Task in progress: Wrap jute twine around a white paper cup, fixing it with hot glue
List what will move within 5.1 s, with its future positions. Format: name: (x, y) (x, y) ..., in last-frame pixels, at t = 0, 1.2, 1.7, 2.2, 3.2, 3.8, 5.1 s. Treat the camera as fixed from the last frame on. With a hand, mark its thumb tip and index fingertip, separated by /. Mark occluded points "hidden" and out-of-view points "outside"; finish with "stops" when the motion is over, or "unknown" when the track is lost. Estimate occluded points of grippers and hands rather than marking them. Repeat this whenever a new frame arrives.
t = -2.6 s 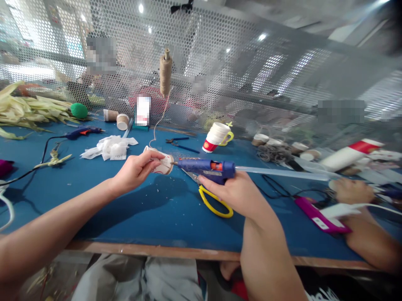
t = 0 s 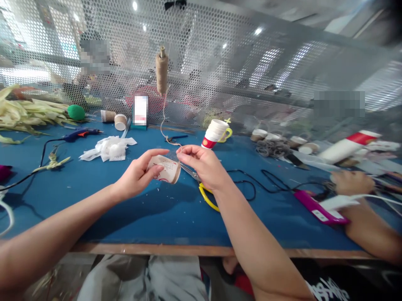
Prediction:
white paper cup: (165, 170) (167, 171) (168, 172) (160, 162) (156, 164) (161, 162) (161, 164)
jute twine: (163, 132) (162, 131) (163, 132) (150, 122) stops
left hand: (161, 166)/(166, 153) (161, 170)/(169, 158) (161, 171)/(170, 159) (156, 155)/(160, 147) (156, 150)/(160, 148) (162, 166)/(168, 156) (163, 165)/(168, 153)
right hand: (177, 155)/(179, 156) (177, 155)/(178, 157) (175, 157)/(178, 159) (180, 152)/(180, 164) (171, 174)/(173, 175) (172, 167)/(177, 168) (173, 166)/(178, 167)

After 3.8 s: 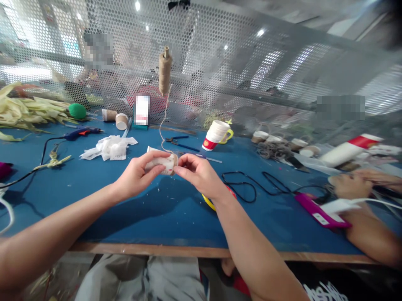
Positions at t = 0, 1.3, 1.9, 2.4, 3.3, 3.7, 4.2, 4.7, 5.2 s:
white paper cup: (162, 162) (162, 165) (166, 168) (163, 166) (153, 159) (154, 159) (154, 160) (154, 159) (153, 156)
blue hot glue gun: (200, 156) (200, 156) (200, 156) (198, 160) (193, 162) stops
left hand: (163, 166)/(169, 157) (164, 166)/(169, 154) (165, 171)/(172, 163) (162, 164)/(168, 160) (153, 154)/(156, 151) stops
right hand: (174, 168)/(178, 169) (174, 167)/(179, 167) (182, 155)/(166, 158) (203, 162)/(204, 162) (186, 171)/(190, 180) (187, 174)/(192, 184) (188, 174)/(190, 178) (189, 175)/(191, 179) (189, 173)/(193, 182)

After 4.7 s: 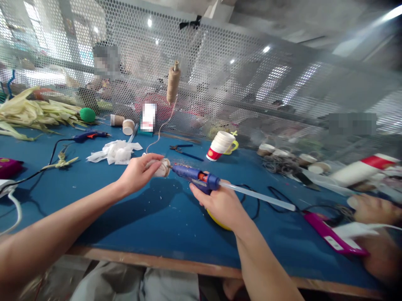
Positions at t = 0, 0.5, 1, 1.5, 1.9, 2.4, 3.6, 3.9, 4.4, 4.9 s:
right hand: (193, 184)/(195, 189) (193, 183)/(197, 193) (193, 181)/(199, 192) (194, 183)/(197, 194) (193, 184)/(198, 195) (192, 188)/(199, 198) (193, 188)/(198, 193) stops

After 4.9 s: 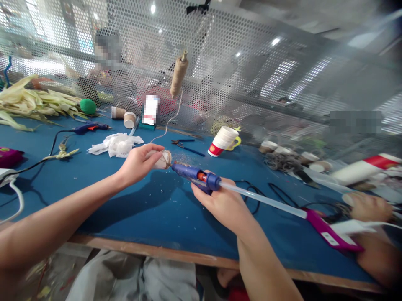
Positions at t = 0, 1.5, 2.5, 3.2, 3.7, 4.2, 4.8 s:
blue hot glue gun: (198, 176) (207, 172) (209, 171) (207, 174) (213, 171) (214, 172) (218, 150)
left hand: (161, 153)/(163, 151) (164, 162)/(169, 156) (165, 165)/(171, 159) (164, 160)/(169, 156) (165, 167)/(172, 162) (165, 167)/(172, 162) (163, 160)/(168, 155)
right hand: (195, 183)/(199, 188) (201, 178)/(201, 184) (202, 178)/(206, 188) (201, 181)/(207, 195) (204, 179)/(212, 195) (204, 180)/(213, 196) (210, 152)/(212, 161)

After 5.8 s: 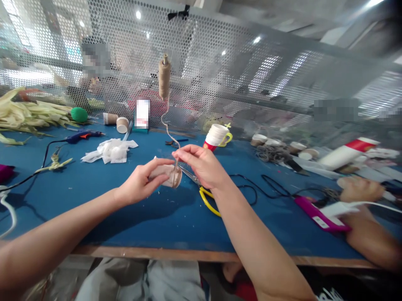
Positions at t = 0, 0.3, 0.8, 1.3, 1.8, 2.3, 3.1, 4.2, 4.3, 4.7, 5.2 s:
jute twine: (168, 133) (176, 136) (172, 136) (170, 138) (169, 139) (168, 138) (153, 134) stops
right hand: (177, 153)/(176, 155) (184, 153)/(185, 154) (181, 155)/(182, 156) (179, 159)/(180, 161) (177, 162)/(179, 164) (175, 165)/(178, 166) (180, 170)/(182, 172) (186, 158)/(174, 160) (186, 157)/(169, 161) (199, 149)/(194, 154) (201, 164)/(201, 161)

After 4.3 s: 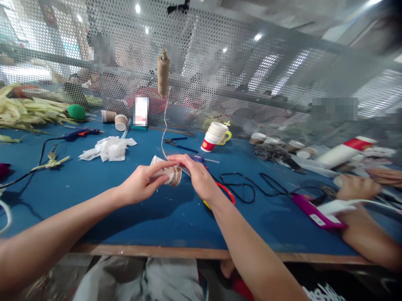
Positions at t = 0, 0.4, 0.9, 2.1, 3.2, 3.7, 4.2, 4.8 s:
white paper cup: (166, 171) (164, 170) (162, 168) (154, 161) stops
blue hot glue gun: (200, 160) (200, 160) (197, 154) (193, 165) (192, 168) (190, 170) stops
left hand: (166, 177)/(175, 164) (164, 174)/(171, 164) (162, 170)/(167, 161) (158, 167)/(162, 156) (156, 163)/(159, 156) stops
right hand: (184, 154)/(168, 159) (198, 146)/(193, 151) (199, 162)/(200, 159) (188, 173)/(195, 182) (189, 177)/(199, 191) (188, 177)/(194, 188) (188, 178)/(195, 189) (189, 179)/(189, 184)

